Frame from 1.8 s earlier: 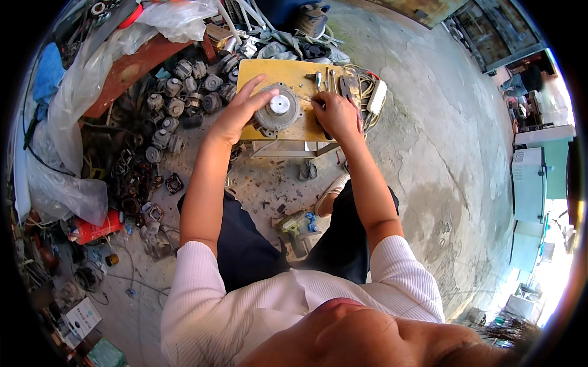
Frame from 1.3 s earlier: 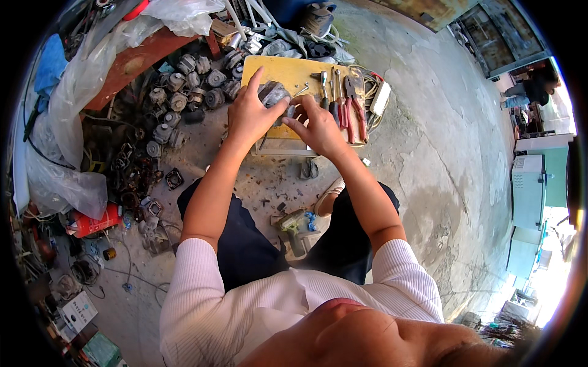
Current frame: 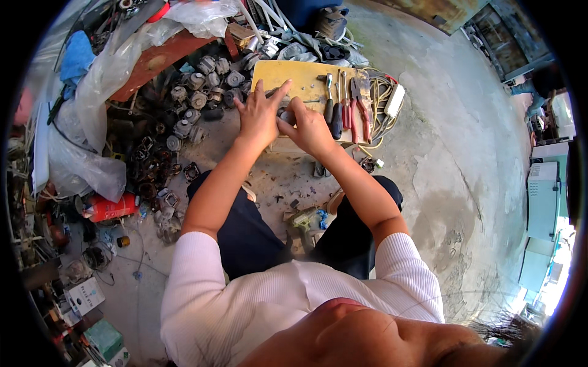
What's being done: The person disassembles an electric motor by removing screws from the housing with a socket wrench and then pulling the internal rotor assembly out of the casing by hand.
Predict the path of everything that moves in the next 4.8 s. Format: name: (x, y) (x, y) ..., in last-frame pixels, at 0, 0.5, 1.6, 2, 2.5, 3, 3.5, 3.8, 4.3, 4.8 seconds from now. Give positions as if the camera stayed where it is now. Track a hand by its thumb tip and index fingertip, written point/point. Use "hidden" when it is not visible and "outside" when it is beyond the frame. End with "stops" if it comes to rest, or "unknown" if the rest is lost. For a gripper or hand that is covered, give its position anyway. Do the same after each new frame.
grey electric motor housing with stator: (278, 106) (272, 107) (270, 99) (275, 102) (276, 111) (278, 111) (274, 98) (266, 86) (276, 78) (278, 87)
small white pulley: (286, 117) (279, 117) (315, 175) hidden hidden hidden hidden hidden hidden hidden
long metal screw: (312, 101) (312, 101) (312, 101) (312, 101) (312, 101) (312, 101) (312, 101) (313, 104) (315, 84) (314, 83)
left hand: (273, 115)/(287, 82) (274, 119)/(284, 90) (276, 114)/(275, 78) (275, 118)/(283, 83) (272, 104)/(253, 75) (271, 101)/(265, 106) (263, 84)/(275, 90) (248, 75)/(266, 80) (255, 66)/(276, 72) (258, 77)/(277, 81)
right hand: (279, 123)/(292, 112) (274, 123)/(287, 117) (313, 174)/(311, 176) (315, 173)/(313, 179) (285, 152)/(297, 134) (270, 136)/(297, 103) (278, 119)/(289, 79) (312, 105)/(323, 102) (315, 98)/(314, 87) (311, 101)/(309, 93)

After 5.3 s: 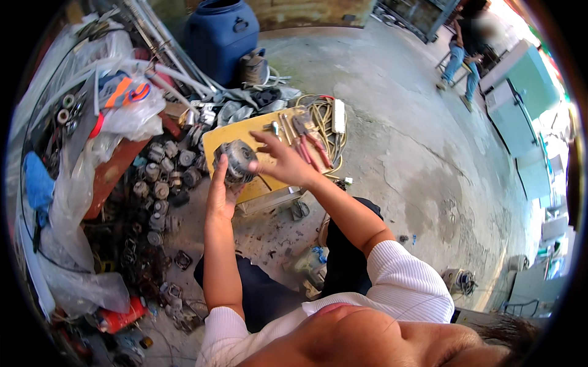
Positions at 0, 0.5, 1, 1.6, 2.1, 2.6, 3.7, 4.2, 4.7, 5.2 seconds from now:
left hand: (222, 158)/(231, 156) (217, 158)/(234, 155) (211, 158)/(220, 154) (208, 159)/(217, 157) (207, 160)/(218, 157) (206, 162)/(215, 159) stops
right hand: (252, 169)/(255, 133) (255, 189)/(251, 140) (251, 193)/(252, 143) (249, 194)/(249, 144) stops

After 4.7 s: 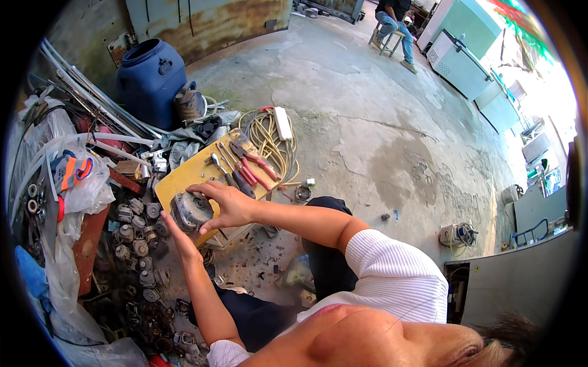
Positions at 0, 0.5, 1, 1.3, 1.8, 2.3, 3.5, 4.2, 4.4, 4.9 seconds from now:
grey electric motor housing with stator: (191, 212) (191, 213) (191, 212) (191, 212) (192, 212) (192, 212) (201, 193) (201, 197) (205, 197) (210, 200)

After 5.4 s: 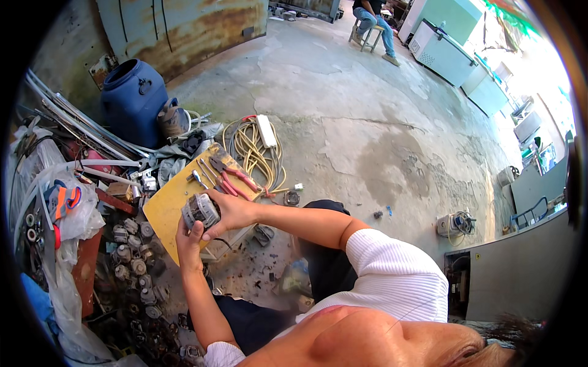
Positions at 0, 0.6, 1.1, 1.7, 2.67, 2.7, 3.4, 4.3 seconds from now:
grey electric motor housing with stator: (200, 213) (193, 225) (186, 228) (184, 230) (170, 235) (169, 235) (156, 241) (153, 238)
rotor with grey end cap: hidden hidden (197, 220) (194, 221) (198, 187) (199, 185) (185, 205) (170, 201)
left hand: (198, 222)/(194, 207) (197, 237)/(183, 216) (194, 239)/(177, 221) (187, 238)/(176, 222) (157, 236)/(165, 221) (157, 237)/(164, 222) (128, 254)/(150, 226) (125, 255)/(144, 222)
right hand: (208, 239)/(199, 201) (204, 248)/(188, 208) (199, 250)/(182, 211) (196, 249)/(180, 213) (197, 179)/(190, 182) (198, 176)/(190, 180) (186, 225)/(178, 186) (176, 220)/(161, 186)

